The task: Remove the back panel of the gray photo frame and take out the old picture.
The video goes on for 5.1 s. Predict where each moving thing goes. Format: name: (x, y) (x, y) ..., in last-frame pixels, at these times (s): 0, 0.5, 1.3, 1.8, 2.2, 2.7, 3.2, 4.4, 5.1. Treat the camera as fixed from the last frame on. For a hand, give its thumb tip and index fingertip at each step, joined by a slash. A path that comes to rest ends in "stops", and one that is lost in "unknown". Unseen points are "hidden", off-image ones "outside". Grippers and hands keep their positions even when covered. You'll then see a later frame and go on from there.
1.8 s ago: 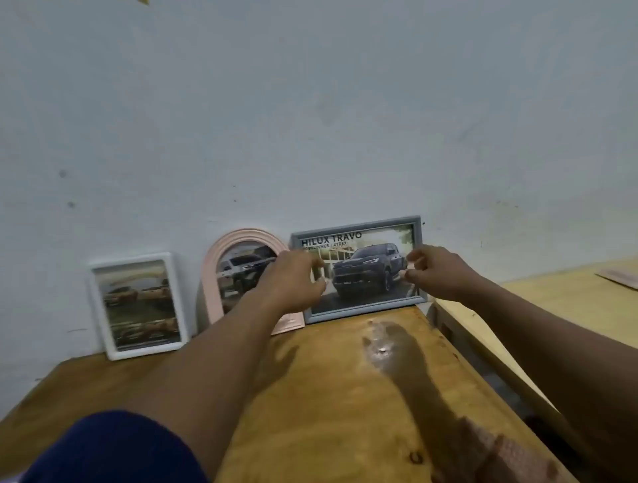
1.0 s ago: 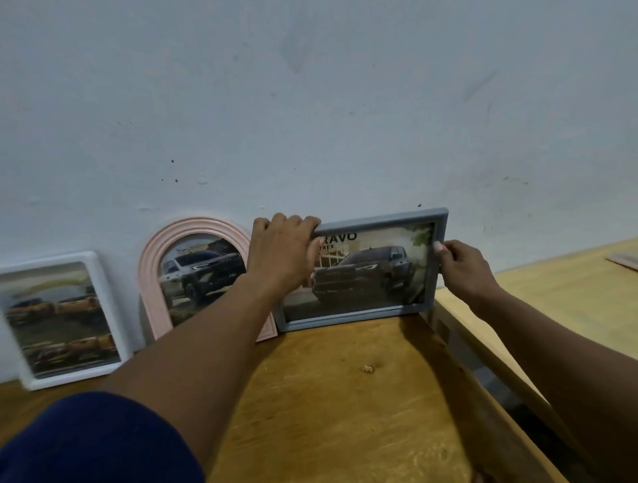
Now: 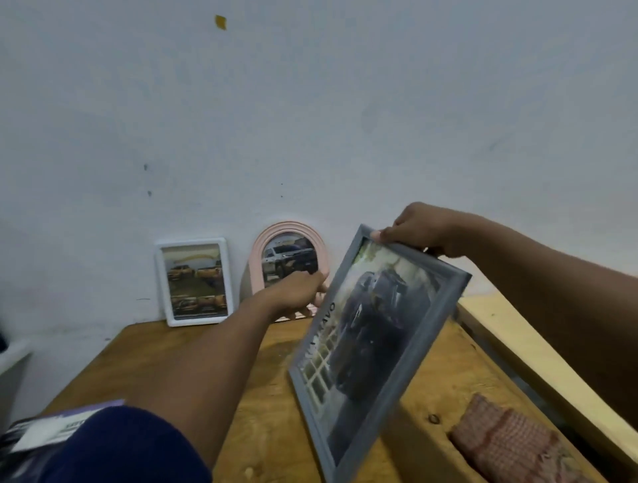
gray photo frame: (367, 344) (299, 343) (322, 427) (323, 430) (320, 426) (317, 430) (290, 419) stops
brown cardboard back panel: hidden hidden (317, 421) (325, 424) (323, 422) (331, 409) (335, 401) (290, 401) (282, 380)
Hilux Double Cab truck picture: (367, 344) (295, 343) (219, 475) (290, 411) stops
left hand: (326, 268)/(326, 297) (270, 200)/(275, 234) (238, 374)/(248, 367) (227, 389)/(232, 370) (223, 385)/(232, 373) (217, 364)/(237, 370) (230, 378)/(239, 370) (200, 371)/(205, 357) (189, 348)/(197, 333)
right hand: (369, 235)/(394, 251) (276, 220)/(285, 244) (331, 386)/(341, 370) (229, 466)/(259, 418) (226, 460)/(255, 444) (232, 423)/(246, 416) (233, 418)/(240, 411) (348, 372)/(369, 384) (348, 354)/(364, 364)

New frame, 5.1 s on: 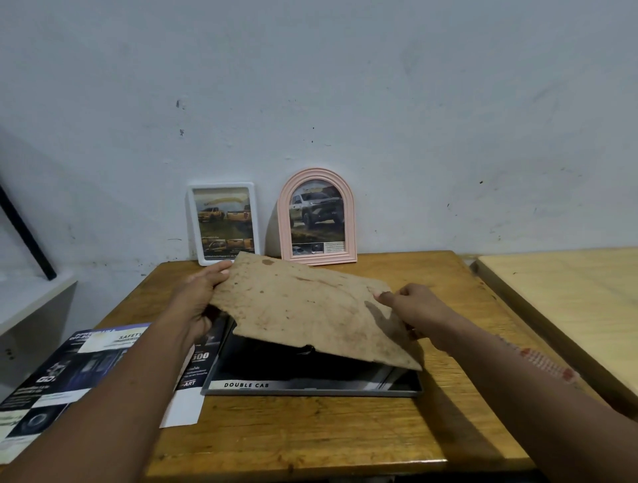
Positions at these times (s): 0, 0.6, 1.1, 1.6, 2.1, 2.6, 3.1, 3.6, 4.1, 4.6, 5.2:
gray photo frame: (314, 357) (314, 357) (314, 357) (314, 357) (314, 357) (314, 357) (309, 320) (321, 292) (323, 297) (333, 308) (333, 308)
brown cardboard back panel: (314, 309) (451, 259) (461, 287) (449, 291) (457, 295) (468, 300) stops
Hilux Double Cab truck picture: (304, 368) (304, 368) (304, 368) (304, 368) (304, 368) (304, 368) (307, 311) (317, 279) (320, 286) (335, 279) (341, 400)
left hand: (227, 277)/(234, 265) (389, 262)/(376, 245) (409, 291)/(391, 273) (396, 291)/(384, 285) (389, 284)/(378, 279) (326, 297)/(313, 278) (272, 311)/(254, 294) (287, 287)/(275, 272) (297, 290)/(284, 272) (299, 285)/(285, 266) (316, 362)/(299, 335)
right hand: (376, 291)/(389, 303) (493, 249)/(516, 233) (500, 276)/(519, 265) (457, 293)/(464, 286) (439, 302)/(443, 292) (375, 311)/(386, 303) (340, 317)/(364, 296) (349, 286)/(374, 279) (352, 288)/(376, 268) (372, 252)/(384, 228) (410, 354)/(414, 339)

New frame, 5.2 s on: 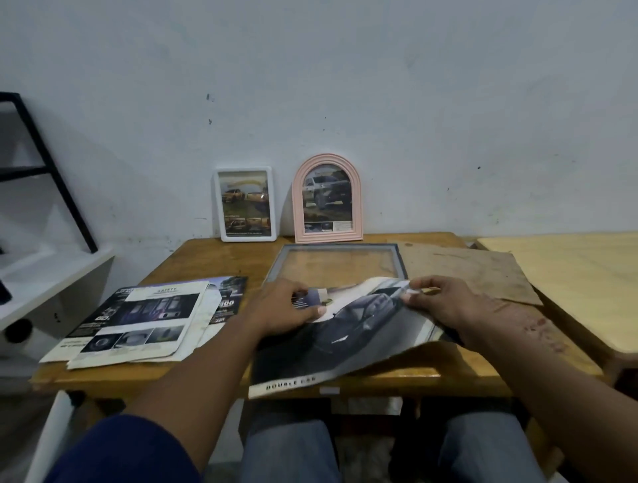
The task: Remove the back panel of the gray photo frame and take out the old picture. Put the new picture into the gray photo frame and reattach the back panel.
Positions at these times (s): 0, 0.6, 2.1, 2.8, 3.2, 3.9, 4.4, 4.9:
Hilux Double Cab truck picture: (344, 332) (348, 352) (360, 373) stops
purple truck ad picture with car interior on reverse: (164, 311) (164, 311) (211, 284) (343, 264) (347, 267) (338, 267) stops
left hand: (324, 309)/(310, 292) (325, 318)/(313, 309) (197, 306)/(187, 291) (245, 290)/(234, 277) (303, 269)/(296, 260) (303, 274)/(290, 259) (311, 270)/(297, 256) (380, 264)/(366, 245)
right hand: (403, 300)/(408, 291) (387, 334)/(392, 317) (249, 260)/(234, 240) (388, 239)/(381, 237) (377, 253)/(377, 246) (359, 267)/(367, 262) (358, 262)/(368, 258) (443, 256)/(461, 248)

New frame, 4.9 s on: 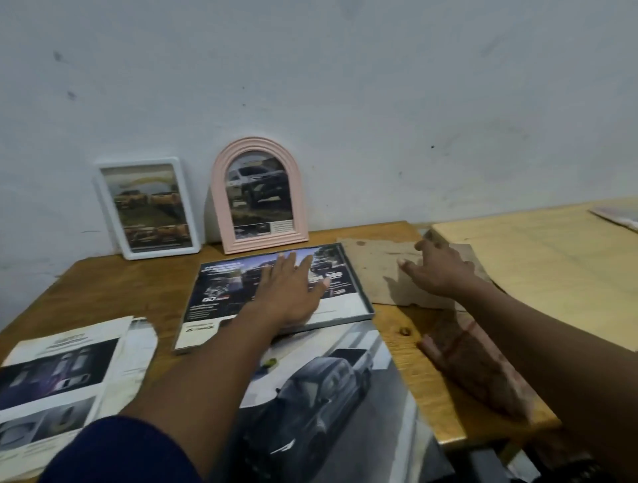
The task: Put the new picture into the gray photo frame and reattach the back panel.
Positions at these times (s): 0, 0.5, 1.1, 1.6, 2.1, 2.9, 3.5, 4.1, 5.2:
brown cardboard back panel: (409, 273) (425, 268) (487, 243) (413, 233) (272, 295) (263, 295) (260, 291) (261, 289) (266, 283)
left hand: (326, 279)/(309, 253) (402, 290)/(384, 264) (412, 270)/(382, 249) (359, 253)/(322, 223) (247, 311)/(218, 291) (238, 307)/(214, 302) (263, 313)/(228, 284) (262, 315)/(228, 285) (270, 283)/(251, 262)
right hand: (399, 260)/(417, 245) (449, 274)/(475, 268) (510, 248)/(540, 245) (449, 234)/(470, 225) (327, 275)/(352, 264) (311, 292)/(337, 282) (312, 305)/(326, 275) (315, 299)/(327, 271) (303, 265)/(315, 259)

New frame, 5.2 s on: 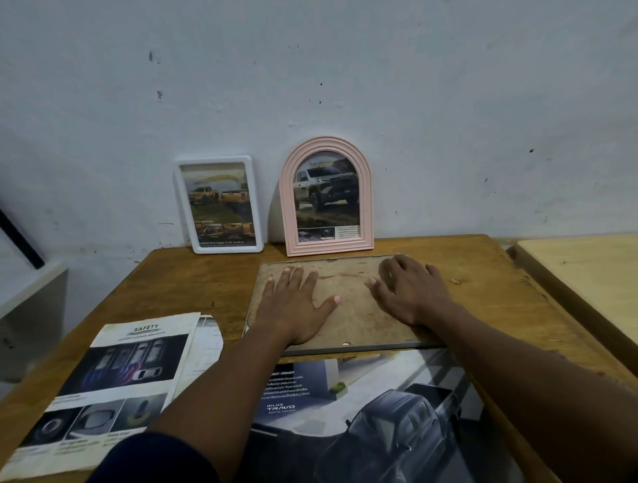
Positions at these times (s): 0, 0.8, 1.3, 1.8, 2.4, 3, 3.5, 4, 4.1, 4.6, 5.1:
gray photo frame: (341, 302) (341, 302) (339, 309) (361, 305) (417, 243) (374, 248) (330, 276) (343, 313) (351, 313) stops
brown cardboard back panel: (341, 301) (338, 301) (340, 301) (361, 295) (406, 229) hidden hidden hidden hidden hidden hidden
purple truck ad picture with car interior on reverse: hidden hidden hidden hidden hidden hidden (328, 274) (340, 315) (352, 314) stops
red checkered cloth: (615, 406) (615, 406) (615, 406) (615, 406) (615, 406) (615, 406) (615, 406) (615, 406) (615, 406) (615, 406) (628, 466)
left hand: (336, 295)/(314, 268) (327, 296)/(312, 270) (293, 313)/(269, 285) (307, 302)/(285, 284) (351, 275)/(346, 279) (326, 107)/(350, 154) (246, 201)/(260, 210) (269, 324)/(253, 297) (277, 330)/(261, 302) (343, 338)/(327, 295) (459, 372)/(434, 321)
right hand: (371, 278)/(383, 271) (366, 290)/(377, 278) (392, 293)/(409, 273) (424, 266)/(431, 271) (498, 116)/(490, 129) (378, 81)/(361, 115) (336, 218)/(339, 211) (392, 308)/(397, 296) (393, 314)/(399, 298) (413, 323)/(424, 298) (532, 398)/(533, 357)

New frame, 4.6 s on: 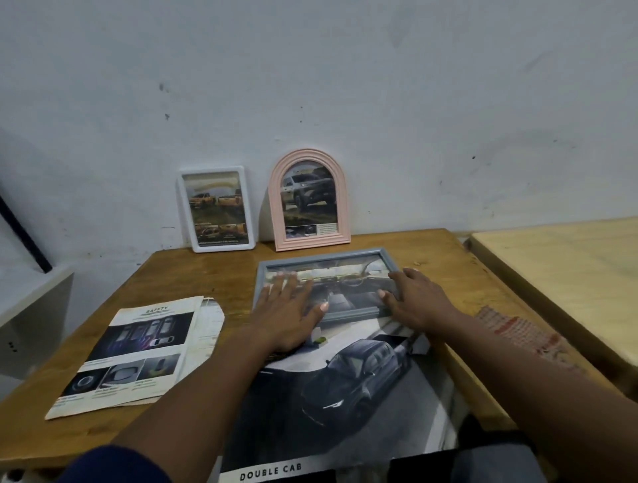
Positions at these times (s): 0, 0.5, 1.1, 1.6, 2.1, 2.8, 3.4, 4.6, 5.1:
red checkered cloth: (523, 339) (518, 363) (402, 262) (283, 286) (288, 276) (358, 273) (296, 282) (301, 305) (385, 300)
left hand: (324, 304)/(311, 275) (414, 322)/(397, 290) (281, 274)/(269, 258) (266, 277)/(259, 269) (270, 281)/(260, 267) (278, 279)/(269, 266) (274, 273)/(268, 266) (279, 277)/(271, 266) (286, 284)/(279, 268)
right hand: (380, 290)/(390, 274) (466, 335)/(472, 312) (368, 240)/(371, 248) (282, 275)/(277, 268) (276, 276)/(268, 265) (351, 274)/(367, 261) (271, 298)/(262, 285) (294, 315)/(287, 316) (390, 304)/(386, 305)

